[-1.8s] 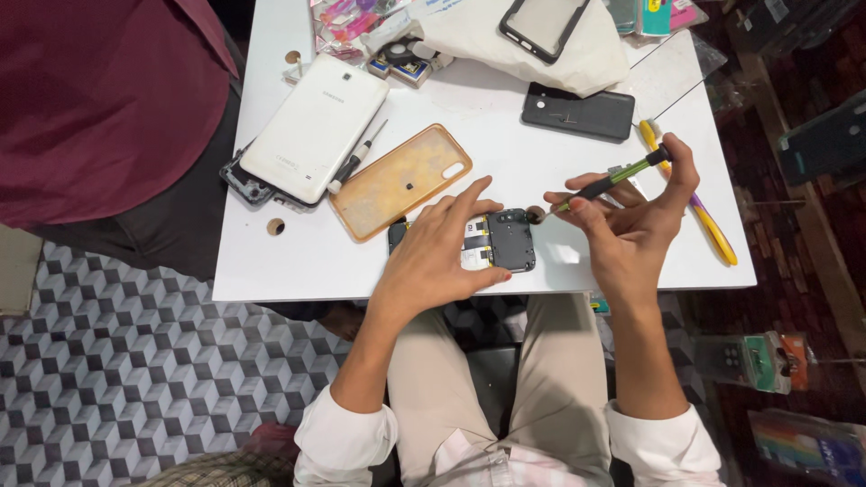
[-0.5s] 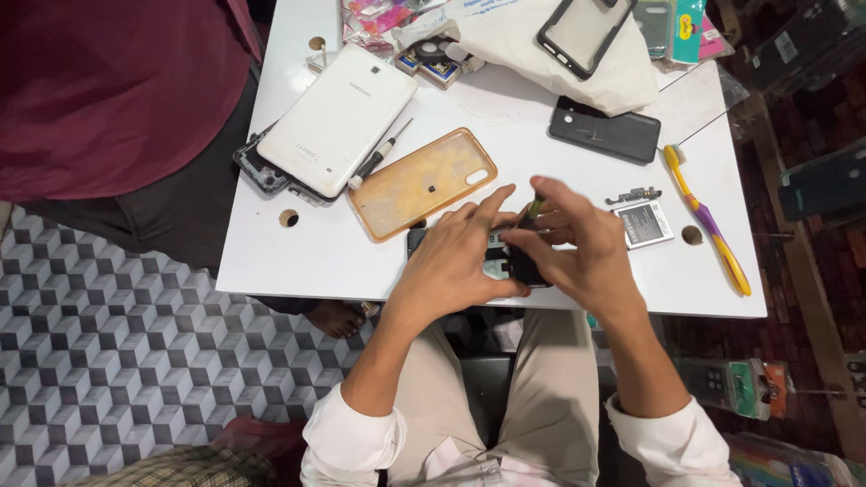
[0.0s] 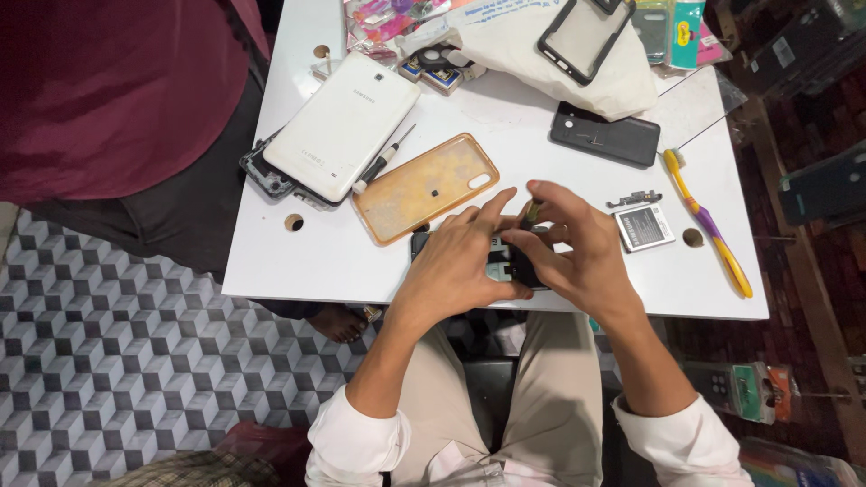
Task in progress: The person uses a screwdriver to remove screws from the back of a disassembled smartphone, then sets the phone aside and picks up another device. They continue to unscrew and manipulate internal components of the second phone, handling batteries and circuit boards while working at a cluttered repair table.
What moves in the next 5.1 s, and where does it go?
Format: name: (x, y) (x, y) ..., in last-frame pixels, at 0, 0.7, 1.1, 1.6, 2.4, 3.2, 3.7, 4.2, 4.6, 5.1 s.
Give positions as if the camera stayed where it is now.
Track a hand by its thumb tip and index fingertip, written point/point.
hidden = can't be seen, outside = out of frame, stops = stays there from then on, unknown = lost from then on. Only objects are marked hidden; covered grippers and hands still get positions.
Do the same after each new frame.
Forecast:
green and black screwdriver: (528, 219) (539, 214) (537, 216) (550, 210) (538, 221) (531, 242) (546, 224) (558, 222) (643, 203) (659, 206)
disassembled smartphone: (492, 257) (496, 256) (498, 256) (493, 290) (493, 290) (493, 290) (499, 270) (494, 259) (502, 257) (507, 259)
left hand: (527, 298)/(507, 185) (529, 297)/(506, 183) (531, 297)/(509, 182) (550, 304)/(551, 208) (560, 447)/(613, 399) (550, 456)/(620, 423) (537, 304)/(518, 222) (527, 289)/(523, 233) (526, 288)/(542, 219) (542, 283)/(536, 232)
right hand: (516, 238)/(534, 185) (529, 242)/(552, 169) (525, 247)/(545, 177) (541, 249)/(553, 178) (521, 241)/(555, 177) (512, 254)/(539, 199) (531, 245)/(567, 182) (550, 241)/(599, 184) (604, 213)/(717, 184) (618, 211)/(735, 193)

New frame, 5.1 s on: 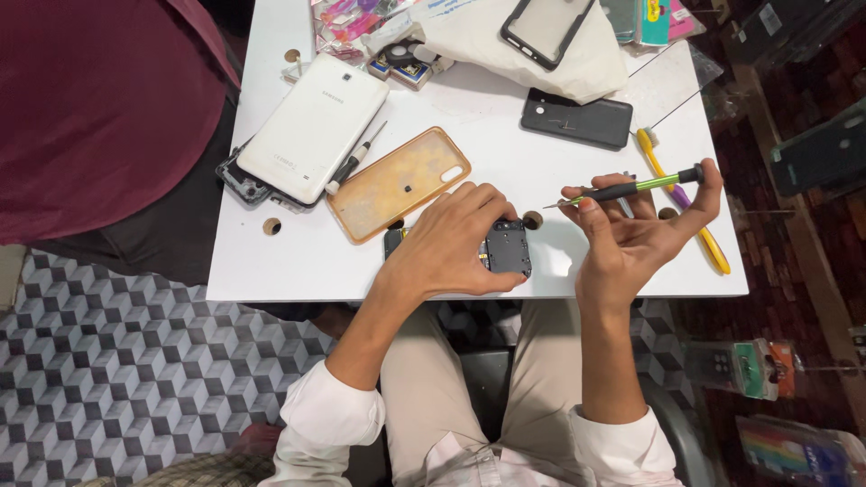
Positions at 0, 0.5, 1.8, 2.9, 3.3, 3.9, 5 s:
green and black screwdriver: (626, 189) hidden (559, 239) (564, 242) (567, 242) (560, 240) (573, 235)
disassembled smartphone: (479, 253) (477, 257) (476, 254) (455, 252) (455, 249) (453, 251) (464, 239)
black plastic motherboard cover: (507, 249) (508, 255) (507, 243) (506, 242) (505, 241) (506, 238) (519, 229)
left hand: (515, 275)/(506, 223) (517, 282)/(514, 228) (514, 279)/(515, 183) (469, 259)/(478, 196) (481, 266)/(482, 208) (411, 236)/(418, 220) (485, 277)/(481, 263)
right hand: (586, 198)/(702, 171) (660, 476)/(632, 438) (535, 245)/(562, 183) (529, 246)/(553, 192) (526, 243)/(551, 197) (527, 241)/(542, 196) (543, 229)/(564, 189)

